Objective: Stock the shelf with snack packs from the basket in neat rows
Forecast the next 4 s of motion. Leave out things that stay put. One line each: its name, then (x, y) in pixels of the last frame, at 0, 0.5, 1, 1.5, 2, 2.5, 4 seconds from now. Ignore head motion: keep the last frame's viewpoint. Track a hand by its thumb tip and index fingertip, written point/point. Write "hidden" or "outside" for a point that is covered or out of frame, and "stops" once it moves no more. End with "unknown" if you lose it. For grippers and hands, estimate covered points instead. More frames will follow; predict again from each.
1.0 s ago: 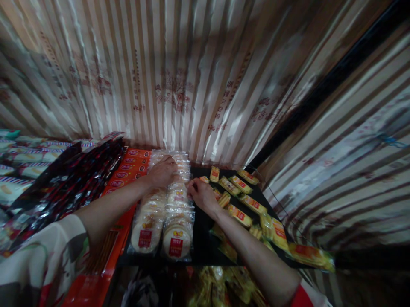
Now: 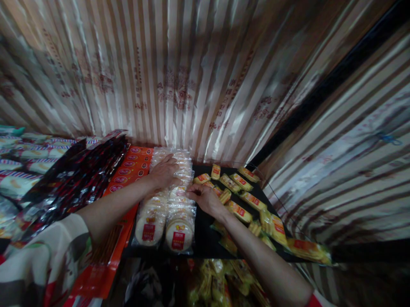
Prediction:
row of round rice cracker packs: (181, 205) (181, 204) (181, 204) (181, 204) (180, 203) (181, 204) (181, 193)
left hand: (181, 184)/(179, 173) (183, 190)/(182, 171) (181, 190)/(182, 172) (182, 195)/(182, 171) (180, 196)/(180, 174) (183, 197)/(181, 175) (195, 247)/(202, 233)
right hand: (187, 193)/(187, 196) (188, 187)/(189, 189) (188, 201)/(190, 203) (190, 195)/(191, 198) (192, 207)/(195, 211) (193, 203)/(192, 208) (191, 212)/(193, 220)

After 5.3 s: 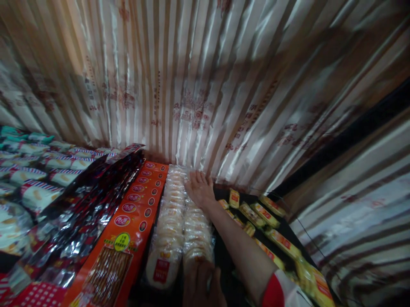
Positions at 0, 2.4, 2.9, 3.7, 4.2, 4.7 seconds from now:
row of round rice cracker packs: (197, 229) (193, 225) stops
right hand: (185, 180)/(191, 172) (217, 184)/(208, 177) (220, 202)/(211, 192) (217, 205)/(205, 194) (215, 216)/(206, 204) (207, 185)/(199, 179)

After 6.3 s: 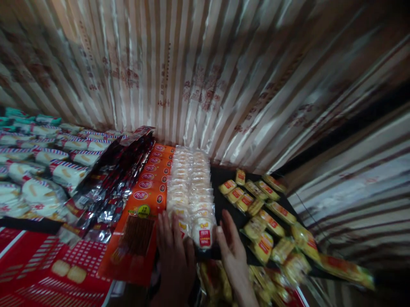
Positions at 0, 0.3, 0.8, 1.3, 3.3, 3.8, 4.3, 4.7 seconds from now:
left hand: (186, 238)/(176, 217) (183, 239)/(174, 217) (183, 235)/(176, 214) (185, 232)/(174, 213) (173, 155)/(177, 156) (174, 151)/(183, 156) unknown
right hand: (222, 226)/(226, 212) (208, 235)/(214, 219) (205, 235)/(213, 219) (197, 240)/(201, 218) (184, 225)/(198, 209) (185, 224)/(199, 208) (185, 225)/(197, 209) (184, 227)/(196, 209)

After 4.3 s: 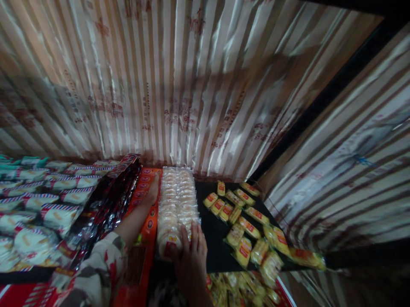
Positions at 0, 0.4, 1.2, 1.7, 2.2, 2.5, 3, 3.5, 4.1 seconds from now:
row of round rice cracker packs: (168, 207) (167, 210) (169, 217) stops
small yellow snack pack: (243, 252) (243, 252) (243, 252) (243, 252) (243, 252) (244, 254) (248, 272) (279, 302) (265, 251)
right hand: (173, 245)/(182, 228) (172, 247)/(181, 228) (184, 251)/(191, 228) outside/(258, 294) outside outside outside outside/(277, 297) (263, 258)/(257, 251)

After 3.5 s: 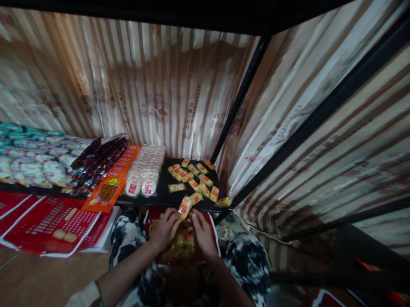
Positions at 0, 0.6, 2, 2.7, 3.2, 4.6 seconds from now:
small yellow snack pack: (184, 207) (185, 182) (169, 152) stops
small yellow snack pack: (174, 168) (174, 168) hidden (178, 169) (176, 163) (168, 152)
left hand: (178, 220)/(181, 217) (175, 197)/(181, 192) unknown
right hand: (192, 216)/(190, 211) (184, 187)/(185, 187) (171, 155)/(172, 156) (185, 169)/(182, 167) (178, 165)/(178, 165) (170, 157)/(170, 155)

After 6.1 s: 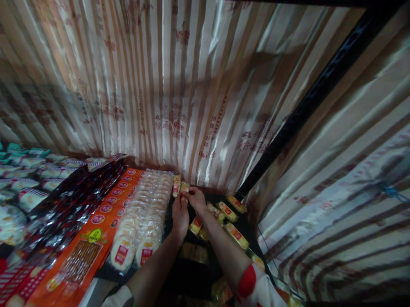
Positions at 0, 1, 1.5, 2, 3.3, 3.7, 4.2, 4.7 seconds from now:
small yellow snack pack: (194, 252) (194, 252) (194, 252) (196, 252) (177, 215) (178, 199) (177, 197) (176, 196)
small yellow snack pack: (184, 188) (177, 185) (178, 192) stops
left hand: (183, 198)/(183, 192) (178, 202)/(177, 195) (180, 209)/(180, 202) (188, 267)/(191, 247) (177, 209)/(174, 221) (179, 213)/(178, 204) (179, 210)/(179, 203) (179, 209)/(177, 201)
right hand: (185, 192)/(186, 190) (178, 193)/(179, 188) (183, 197)/(185, 190) (196, 217)/(193, 213) (183, 227)/(177, 216) (180, 209)/(180, 207) (181, 204)/(181, 196) (179, 203)/(177, 196)

